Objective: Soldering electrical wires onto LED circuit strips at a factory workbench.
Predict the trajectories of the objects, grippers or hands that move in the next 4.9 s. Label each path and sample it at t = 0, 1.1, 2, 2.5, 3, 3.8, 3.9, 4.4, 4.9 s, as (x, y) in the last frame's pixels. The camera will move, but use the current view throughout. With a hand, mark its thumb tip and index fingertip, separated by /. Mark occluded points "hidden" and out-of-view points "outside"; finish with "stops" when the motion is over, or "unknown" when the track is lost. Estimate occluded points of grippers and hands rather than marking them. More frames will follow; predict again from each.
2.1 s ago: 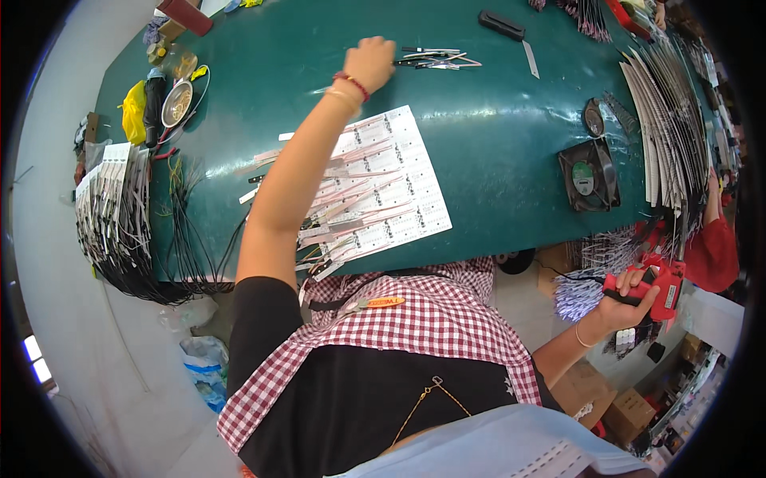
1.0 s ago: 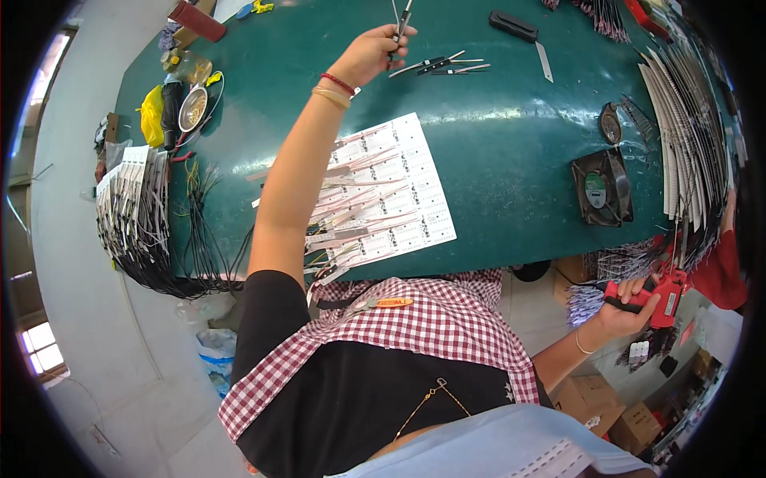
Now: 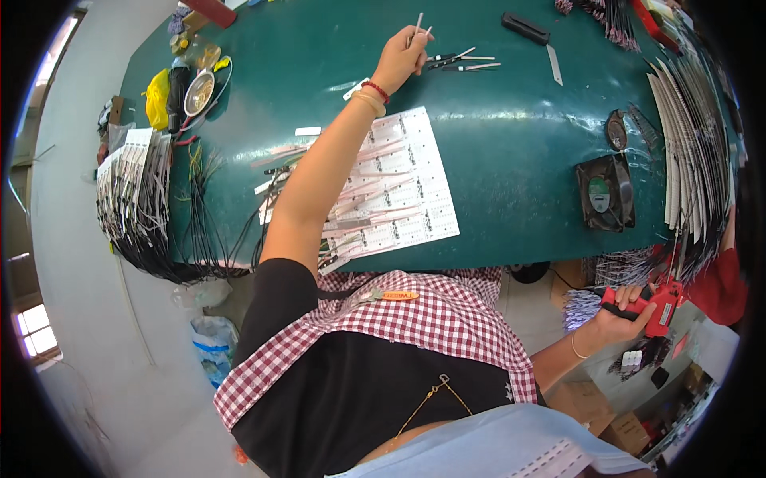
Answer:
red soldering gun: (666, 302) (558, 208) (460, 166) (457, 163) (468, 165) (470, 167) (470, 167) (494, 161) (516, 176)
bunch of wired black LED strips: (415, 38) (347, 139) (377, 139) (377, 138) (381, 139) (386, 140) (387, 140) (389, 141) (383, 128)
left hand: (422, 34)/(428, 40) (355, 140)/(344, 146) (374, 145)/(368, 151) (375, 145)/(369, 150) (378, 144)/(372, 150) (383, 145)/(377, 149) (383, 145)/(377, 149) (386, 144)/(379, 150) (382, 139)/(381, 129)
right hand: (654, 304)/(652, 281) (546, 239)/(536, 208) (454, 194)/(456, 197) (452, 191)/(457, 191) (463, 194)/(462, 184) (467, 194)/(465, 187) (465, 195)/(464, 190) (487, 188)/(481, 179) (509, 204)/(501, 192)

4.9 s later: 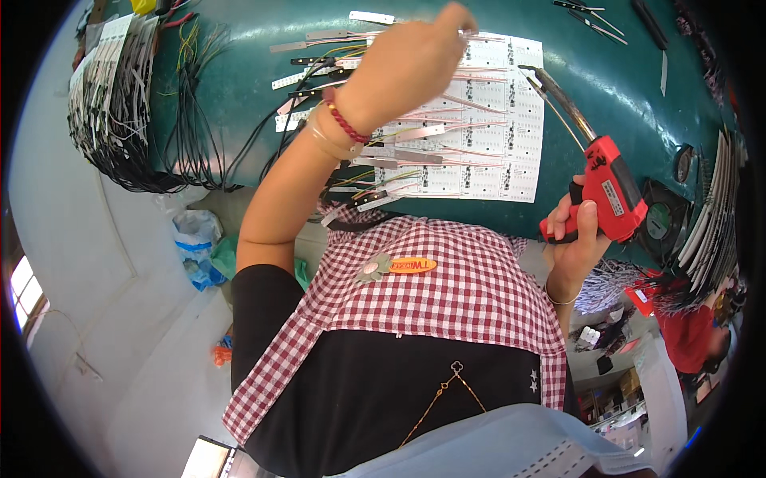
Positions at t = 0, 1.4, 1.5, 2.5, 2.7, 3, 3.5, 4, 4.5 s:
red soldering gun: (608, 171) (552, 172) (553, 172) (550, 178) (549, 179) (550, 181) (580, 192) (573, 213) (550, 215)
bunch of wired black LED strips: (463, 33) (453, 88) (453, 88) (454, 91) (456, 90) (458, 90) (440, 73) (457, 124) hidden
left hand: (458, 48)/(459, 34) (449, 93)/(434, 96) (449, 93)/(434, 96) (449, 92)/(439, 92) (450, 92)/(440, 92) (451, 92)/(441, 92) (442, 85)/(432, 81) (454, 138)/(447, 136) (451, 132)/(444, 133)
right hand: (592, 199)/(581, 175) (536, 204)/(531, 192) (535, 204)/(529, 193) (533, 207)/(526, 219) (533, 209)/(528, 215) (534, 211)/(526, 219) (559, 219)/(556, 196) (551, 239)/(550, 214) (529, 243)/(530, 223)

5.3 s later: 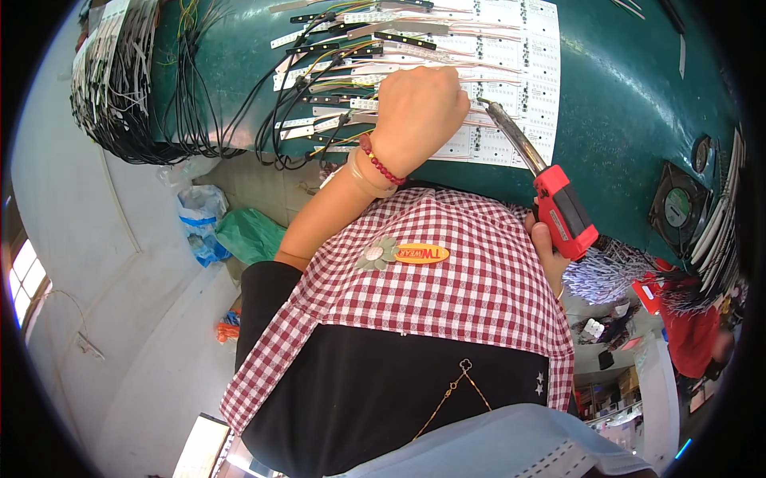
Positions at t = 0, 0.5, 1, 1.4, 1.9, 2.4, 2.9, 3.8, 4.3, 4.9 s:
red soldering gun: (558, 195) (558, 196) (559, 196) (584, 195) (622, 194) (636, 217) (645, 217) (646, 225) (644, 224) (642, 218)
left hand: (456, 91)/(443, 95) (457, 92)/(444, 95) (458, 93)/(445, 96) (457, 92)/(443, 93) outside outside outside outside outside outside
right hand: (531, 222)/(534, 207) (529, 225)/(533, 206) (533, 225)/(536, 209) (559, 221)/(561, 193) (597, 214)/(595, 184) (612, 232)/(611, 203) (623, 229)/(621, 201) (624, 235)/(623, 209) (621, 234)/(622, 210) (617, 230)/(618, 204)

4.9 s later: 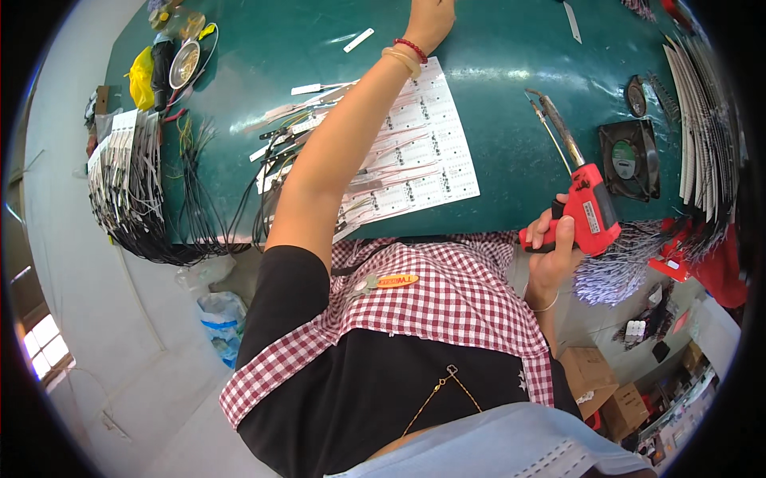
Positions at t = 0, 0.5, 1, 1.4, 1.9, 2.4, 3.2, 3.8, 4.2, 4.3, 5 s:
red soldering gun: (589, 194) (572, 199) (527, 221) (510, 233) (505, 238) (507, 239) (505, 244) (506, 245) (509, 247) (503, 244) (523, 244)
bunch of wired black LED strips: hidden (383, 98) (373, 196) (388, 196) stops
left hand: outside (415, 95)/(403, 94) (390, 194)/(380, 189) (399, 194)/(386, 195) (400, 192)/(388, 194) stops
right hand: (567, 216)/(563, 194) (557, 225)/(547, 203) (516, 252)/(509, 227) (499, 263)/(497, 246) (493, 268)/(491, 259) (493, 269)/(493, 261) (485, 273)/(493, 261) (485, 273)/(491, 261) (487, 272)/(494, 262) (487, 269)/(494, 260) (506, 268)/(501, 264)

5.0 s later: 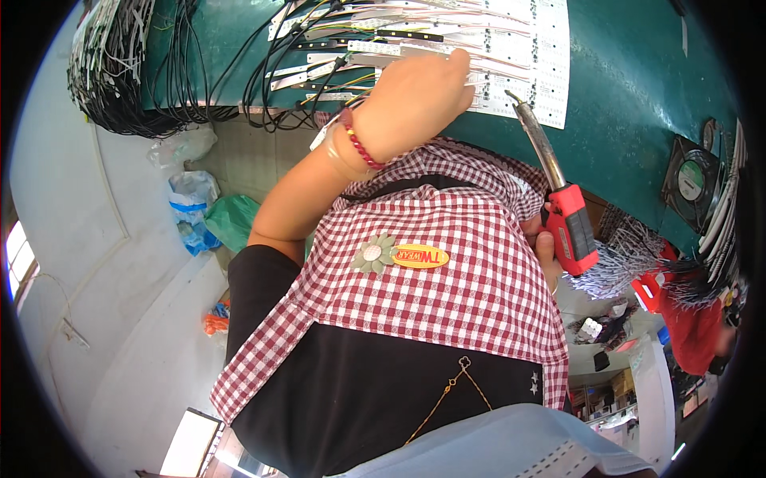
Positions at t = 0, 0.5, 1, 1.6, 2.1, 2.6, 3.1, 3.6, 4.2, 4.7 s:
red soldering gun: (569, 212) (587, 217) (573, 217) (564, 216) (570, 216) (569, 216) (561, 213) (561, 218) (572, 222) (608, 206)
bunch of wired black LED strips: (470, 78) (482, 82) (493, 87) (498, 88) (505, 84) (507, 94) (503, 104) (504, 102) (505, 101) (483, 9)
left hand: (460, 87)/(444, 78) (483, 59)/(463, 56) (503, 99)/(486, 89) (505, 94)/(484, 89) (508, 93)/(488, 86) (506, 95)/(496, 86) (499, 101)/(495, 96) (499, 101)/(493, 96) (501, 103)/(494, 94) (500, 18)/(488, 9)
right hand: (543, 230)/(535, 221) (563, 237)/(565, 203) (547, 238)/(547, 215) (538, 235)/(532, 225) (542, 234)/(532, 227) (542, 236)/(534, 224) (533, 235)/(527, 224) (532, 237)/(527, 226) (545, 244)/(534, 231) (583, 227)/(582, 190)

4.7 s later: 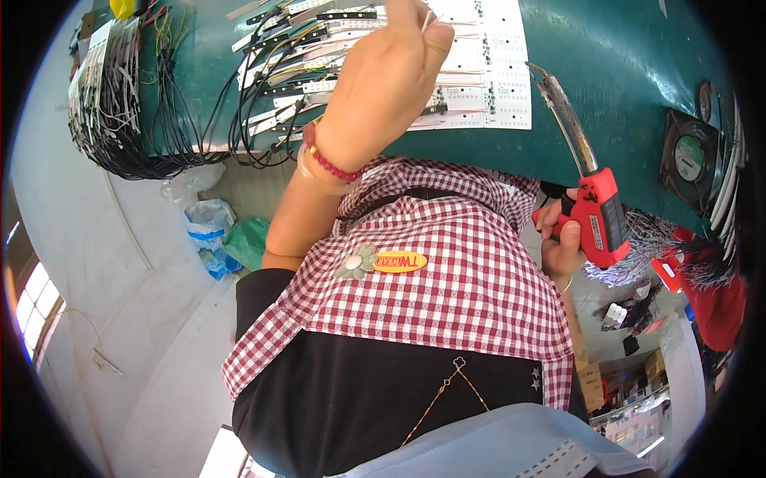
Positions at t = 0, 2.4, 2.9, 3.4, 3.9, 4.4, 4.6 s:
red soldering gun: (598, 200) (564, 183) (587, 186) (599, 126) (603, 128) (591, 126) (588, 130)
bunch of wired black LED strips: (427, 20) (465, 54) (470, 57) (346, 15) stops
left hand: (444, 27)/(432, 19) (464, 66)/(447, 66) (471, 68)/(453, 68) (458, 20)/(449, 21) (466, 20)/(454, 24) (468, 21)/(451, 31) (465, 22)/(453, 34)
right hand: (572, 226)/(570, 186) (536, 213)/(533, 189) (561, 213)/(561, 177) (578, 159)/(570, 131) (580, 160)/(572, 136) (572, 163)/(566, 145) (569, 164)/(562, 151)

